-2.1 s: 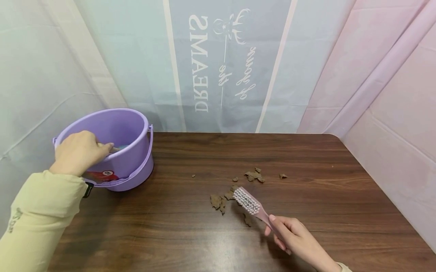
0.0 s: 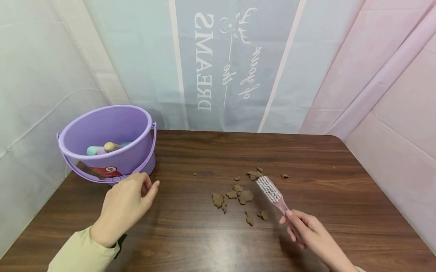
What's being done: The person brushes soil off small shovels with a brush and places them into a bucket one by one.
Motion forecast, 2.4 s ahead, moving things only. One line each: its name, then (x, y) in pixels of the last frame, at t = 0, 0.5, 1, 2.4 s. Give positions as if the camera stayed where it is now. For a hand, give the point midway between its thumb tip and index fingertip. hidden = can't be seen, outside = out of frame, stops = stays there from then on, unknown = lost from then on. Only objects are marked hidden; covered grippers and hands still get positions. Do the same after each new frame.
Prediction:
pink brush with white bristles: (281, 205) (292, 206) (295, 210) (292, 217)
left hand: (154, 189) (158, 196) (159, 202) (162, 206)
right hand: (290, 222) (298, 222) (299, 226) (301, 233)

